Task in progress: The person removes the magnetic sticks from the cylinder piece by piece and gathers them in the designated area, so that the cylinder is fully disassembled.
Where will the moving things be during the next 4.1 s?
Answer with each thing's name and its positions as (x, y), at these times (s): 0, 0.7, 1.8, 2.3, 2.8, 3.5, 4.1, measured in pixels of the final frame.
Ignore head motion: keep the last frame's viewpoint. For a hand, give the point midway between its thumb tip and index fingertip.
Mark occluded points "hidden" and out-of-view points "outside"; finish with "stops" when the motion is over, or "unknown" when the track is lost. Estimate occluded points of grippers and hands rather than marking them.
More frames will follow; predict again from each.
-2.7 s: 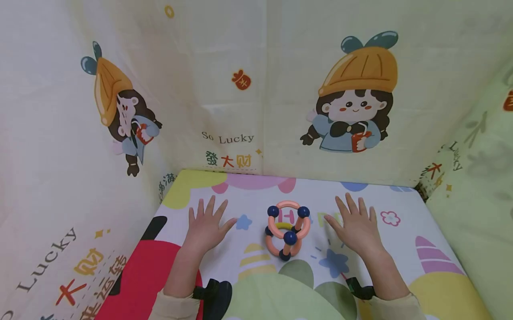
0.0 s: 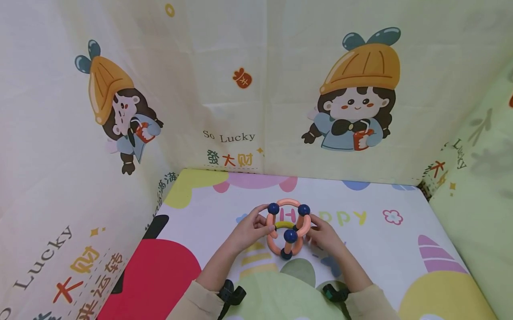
curved pink magnetic stick: (272, 228) (272, 229) (253, 219) (243, 215) stops
left hand: (272, 217) (272, 220) (249, 212) (236, 211) (236, 211) (236, 212) (238, 206)

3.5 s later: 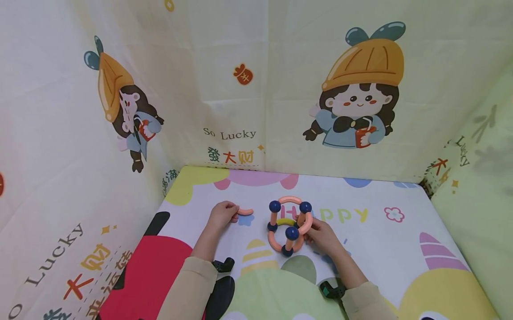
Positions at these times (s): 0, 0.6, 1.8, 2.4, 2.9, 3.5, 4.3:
left hand: (237, 210) (239, 203) (289, 231) (295, 236) stops
right hand: (299, 224) (299, 224) (312, 211) (308, 214) (308, 214) (308, 215) (313, 215)

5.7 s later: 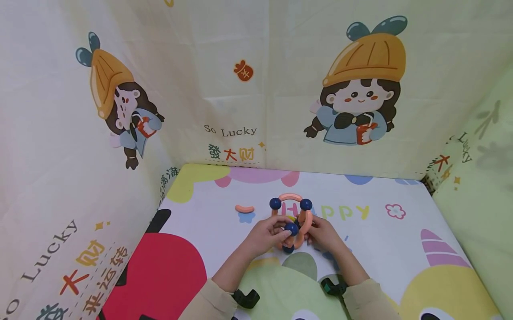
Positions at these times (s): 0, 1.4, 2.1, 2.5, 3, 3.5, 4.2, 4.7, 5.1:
dark blue magnetic ball: (292, 228) (245, 196) (244, 200) stops
left hand: (292, 230) (245, 196) (245, 200) (244, 200) (247, 204) (265, 224) (291, 244) stops

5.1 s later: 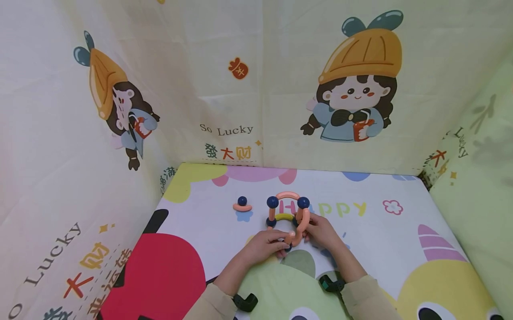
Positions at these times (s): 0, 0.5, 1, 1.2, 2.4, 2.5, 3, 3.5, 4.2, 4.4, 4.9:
straight pink magnetic stick: (290, 238) (290, 243) (274, 234) (267, 229) (243, 213) (243, 213) (242, 213) (235, 215) stops
left hand: (291, 245) (289, 248) (270, 237) (263, 233) (238, 214) (238, 214) (238, 214) (246, 204) (276, 199) stops
right hand: (297, 221) (297, 220) (298, 222) (298, 222) (298, 219) (298, 220) (298, 221) (298, 220) (298, 220) (298, 220) (308, 213)

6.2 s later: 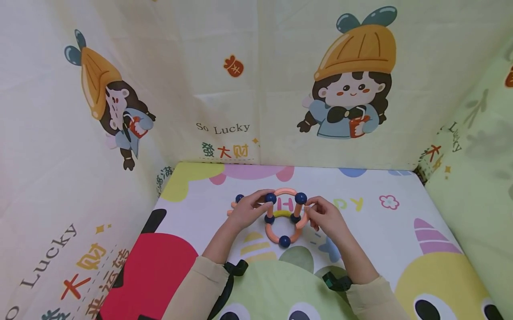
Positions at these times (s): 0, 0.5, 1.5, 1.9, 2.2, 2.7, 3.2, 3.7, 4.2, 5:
curved pink magnetic stick: (304, 219) (317, 213) (328, 212) (333, 211) stops
right hand: (305, 208) (324, 204) (340, 207) (333, 194) (304, 192) (292, 195) (290, 191) (289, 190) (290, 191) (297, 192)

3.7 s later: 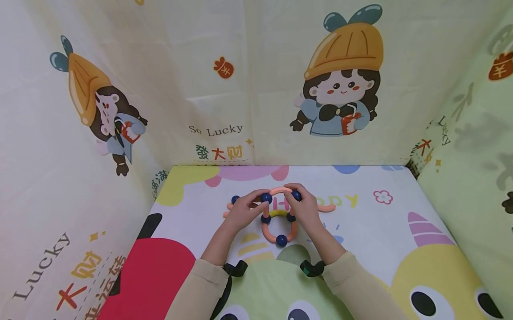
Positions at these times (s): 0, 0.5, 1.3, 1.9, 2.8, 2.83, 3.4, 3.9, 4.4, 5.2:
dark blue magnetic ball: (266, 198) (266, 198) (265, 198) (265, 199) (262, 193) (260, 191) (228, 191) (227, 197) stops
left hand: (269, 198) (269, 199) (268, 199) (268, 200) (264, 192) (262, 191) (229, 191) (227, 197) stops
right hand: (283, 189) (284, 191) (291, 191) (290, 215) stops

